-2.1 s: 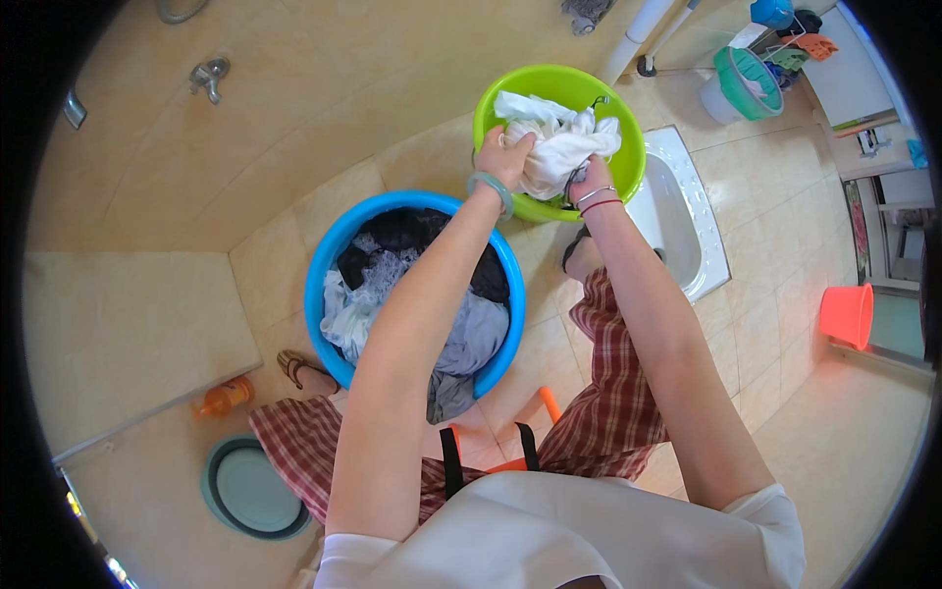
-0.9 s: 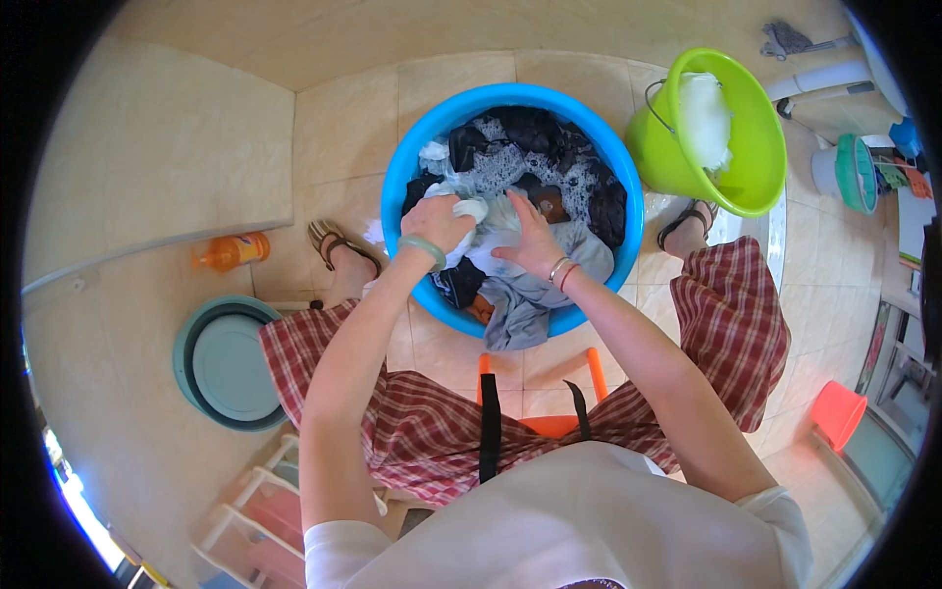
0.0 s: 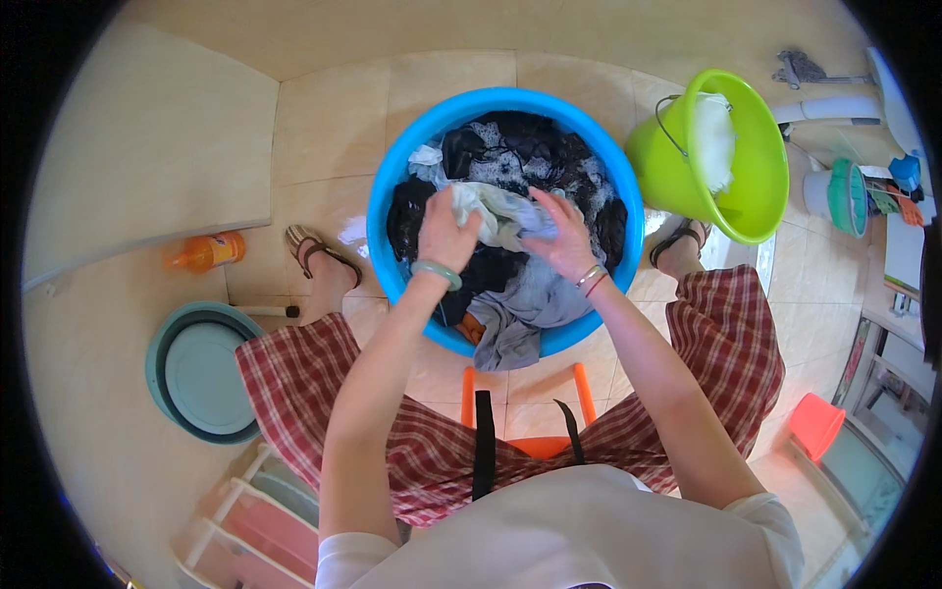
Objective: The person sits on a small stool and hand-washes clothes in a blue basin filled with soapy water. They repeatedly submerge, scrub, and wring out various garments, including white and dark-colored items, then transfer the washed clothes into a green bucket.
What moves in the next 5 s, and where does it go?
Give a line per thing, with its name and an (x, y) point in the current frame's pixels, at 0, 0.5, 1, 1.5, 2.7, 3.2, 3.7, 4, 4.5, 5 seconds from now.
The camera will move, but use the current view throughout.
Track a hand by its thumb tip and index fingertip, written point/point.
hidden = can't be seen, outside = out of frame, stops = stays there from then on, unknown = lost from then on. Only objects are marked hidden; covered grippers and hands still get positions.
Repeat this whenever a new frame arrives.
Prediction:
white garment with blue print: (497, 215) (511, 216) (507, 197) (520, 222) (510, 201) (513, 201) (531, 228) (507, 232) (519, 199) (513, 205)
left hand: (473, 211)/(455, 187) (503, 223)/(495, 212) (502, 208)/(486, 196) (489, 198)/(509, 195) (500, 224)/(498, 197) (481, 189)/(497, 188) (491, 195)/(510, 186) (492, 210)/(504, 199) (502, 220)/(485, 197) (511, 228)/(511, 199)
right hand: (528, 237)/(531, 201) (522, 222)/(524, 216) (523, 210)/(527, 200) (468, 316)/(467, 300) (528, 236)/(522, 210) (508, 224)/(512, 206) (462, 292)/(468, 274) (480, 254)/(497, 252) (547, 206)/(556, 194) (522, 233)/(518, 212)

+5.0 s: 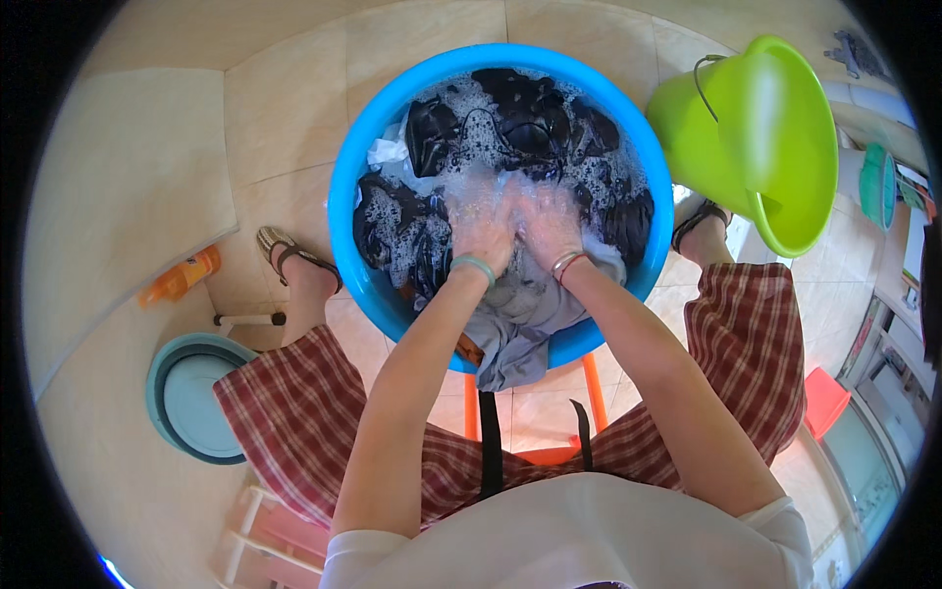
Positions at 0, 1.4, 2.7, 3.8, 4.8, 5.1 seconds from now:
white garment with blue print: (509, 199) (573, 301) (572, 263) (650, 435) (554, 283) (588, 280)
left hand: (508, 215)/(507, 179) (504, 218)/(537, 203) (565, 275)/(521, 231) (535, 286)/(507, 163) (608, 392)/(557, 326) (525, 558)/(616, 349)
right hand: (522, 217)/(516, 192) (600, 400)/(622, 386) (624, 227)/(605, 203) (767, 410)/(771, 360) (538, 307)/(599, 222) (572, 278)/(584, 225)

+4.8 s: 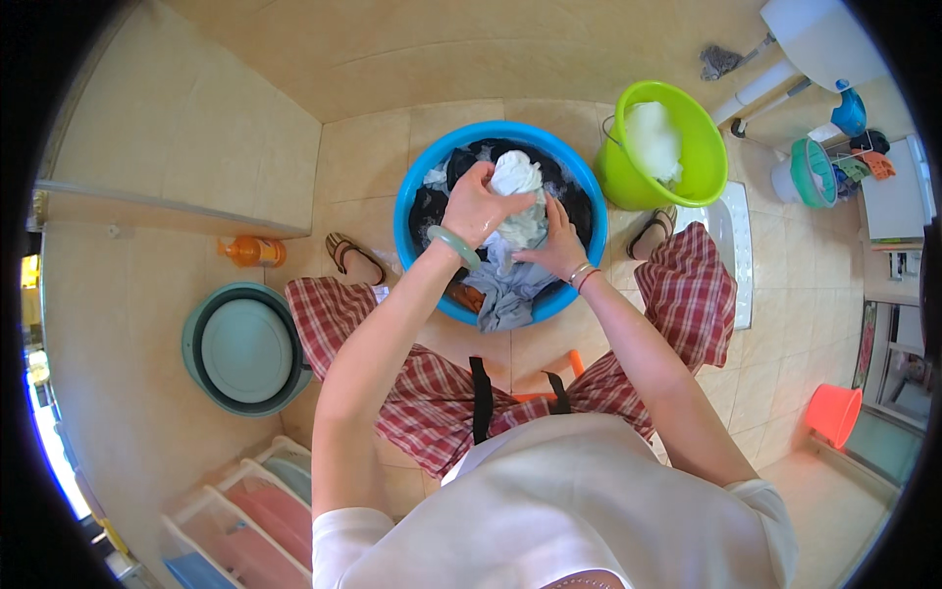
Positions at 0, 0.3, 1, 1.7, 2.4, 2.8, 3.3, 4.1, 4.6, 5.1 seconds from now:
white garment with blue print: (517, 199) (518, 161) (526, 229) (535, 228) (534, 236) (529, 236) (536, 234) (536, 223) (523, 198) (510, 182)
left hand: (532, 199)/(509, 183) (475, 108)/(493, 108) (507, 211)/(533, 203) (525, 211)/(540, 207) (517, 203)/(523, 193) (510, 196)/(541, 203) (533, 205)/(551, 209) (550, 222)/(514, 206) (507, 166)/(530, 167) (537, 182)/(512, 161)
right hand: (519, 252)/(547, 193) (529, 207)/(535, 186) (546, 285)/(537, 252) (520, 178)/(528, 168) (506, 187)/(531, 148) (559, 155)/(525, 148) (509, 165)/(493, 140) (497, 167)/(498, 173) (523, 235)/(538, 179) (555, 169)/(532, 161)

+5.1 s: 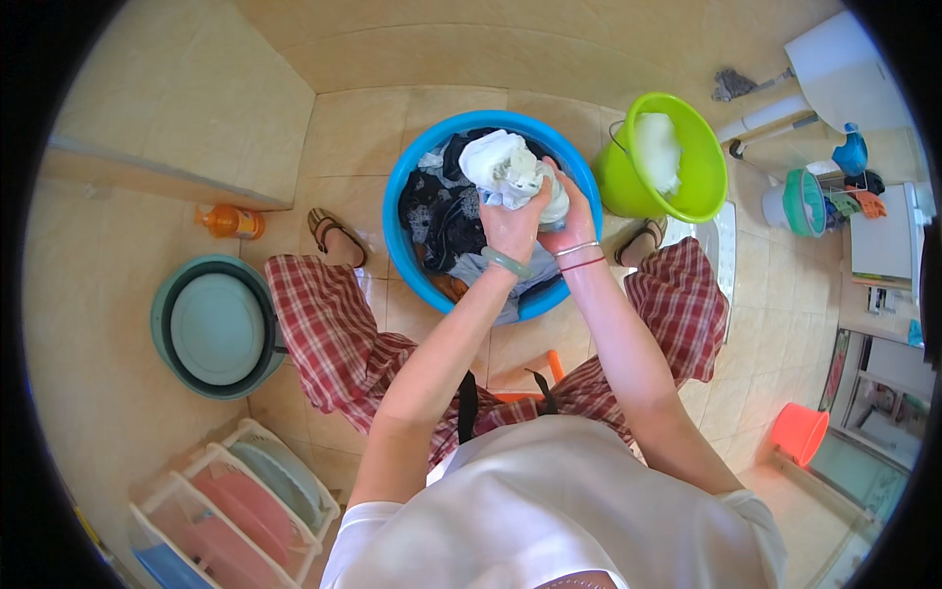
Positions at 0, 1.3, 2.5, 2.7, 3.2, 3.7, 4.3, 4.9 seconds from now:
white garment with blue print: (512, 177) (488, 182) (680, 161) (656, 162) stops
small black garment: hidden hidden hidden hidden (479, 229) (474, 219) (486, 188) (490, 217)
left hand: (545, 181)/(520, 156) (484, 169)/(470, 166) (654, 144)/(645, 130) (559, 146)/(557, 137) (467, 203)/(447, 173) (470, 223)/(474, 203) (462, 177)/(489, 179) (478, 196)/(489, 198)
right hand: (561, 168)/(538, 158) (524, 211)/(524, 189) (696, 177)/(687, 165) (668, 172)/(664, 169) (493, 202)/(492, 177) (472, 197)/(479, 187) (494, 207)/(492, 193) (491, 184)/(497, 188)

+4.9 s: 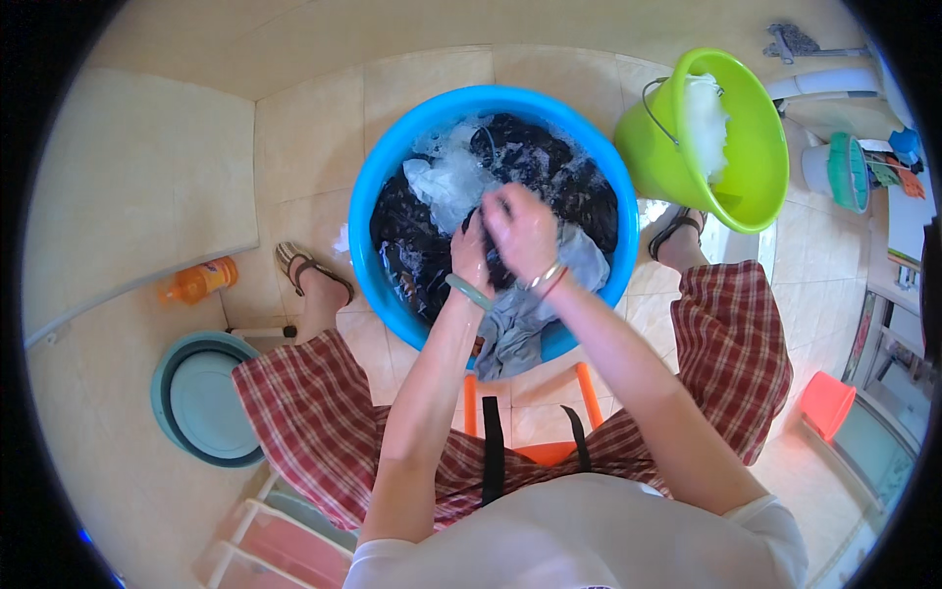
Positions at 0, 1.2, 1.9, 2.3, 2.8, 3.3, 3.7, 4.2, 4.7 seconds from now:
small black garment: (492, 247) (511, 222) (522, 222) (542, 239) (526, 231) (525, 243) (520, 221) (571, 188) (715, 131)
left hand: (471, 214)/(487, 212) (448, 205)/(450, 209) (500, 222)/(534, 228) (516, 217)/(550, 239) (558, 265)/(545, 248) (549, 267)/(528, 257) (511, 230)/(526, 210) (515, 147)/(552, 155) (655, 138)/(650, 128)
right hand: (486, 206)/(495, 207) (524, 217)/(525, 177) (568, 202)/(552, 176) (527, 199)/(530, 173) (507, 186)/(492, 180) (490, 186)/(500, 214) (525, 178)/(510, 169) (647, 160)/(632, 148) (749, 155)/(757, 146)

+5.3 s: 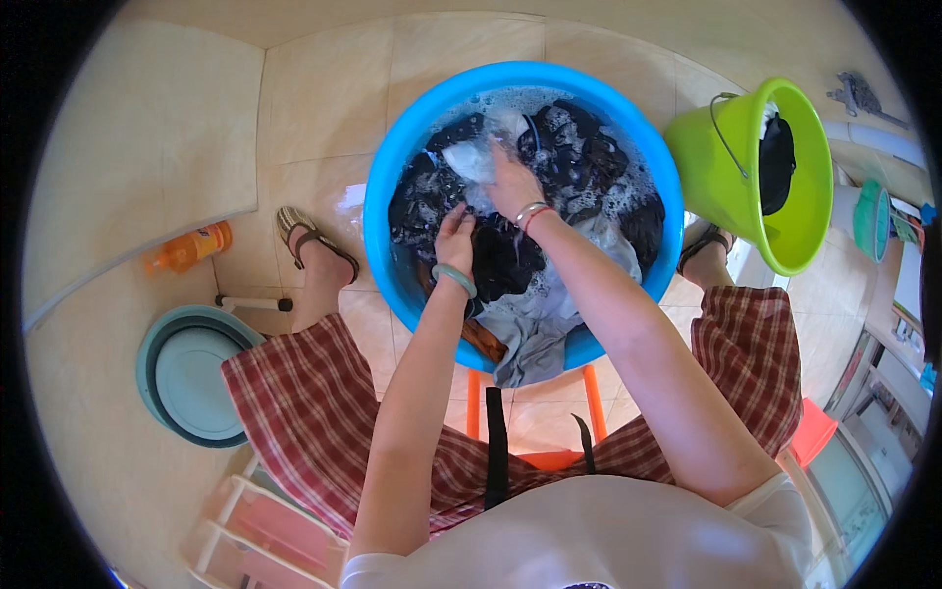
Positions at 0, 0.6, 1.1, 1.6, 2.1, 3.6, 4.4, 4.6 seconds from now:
light blue and white garment: (474, 159) (556, 224) (605, 243) (517, 189) (533, 205) (525, 191) (530, 226) (519, 256)
left hand: (471, 216)/(466, 200) (523, 210)/(480, 161) (508, 177)/(533, 167) (519, 205)/(506, 190) (501, 177)/(511, 176) (513, 205)/(484, 180) (497, 192)/(520, 183) (504, 188)/(531, 188)
right hand: (489, 180)/(496, 140) (593, 230)/(585, 199) (696, 229)/(676, 221) (535, 209)/(550, 174) (531, 198)/(540, 192) (559, 204)/(564, 176) (527, 283)/(514, 271) (496, 355)/(486, 342)

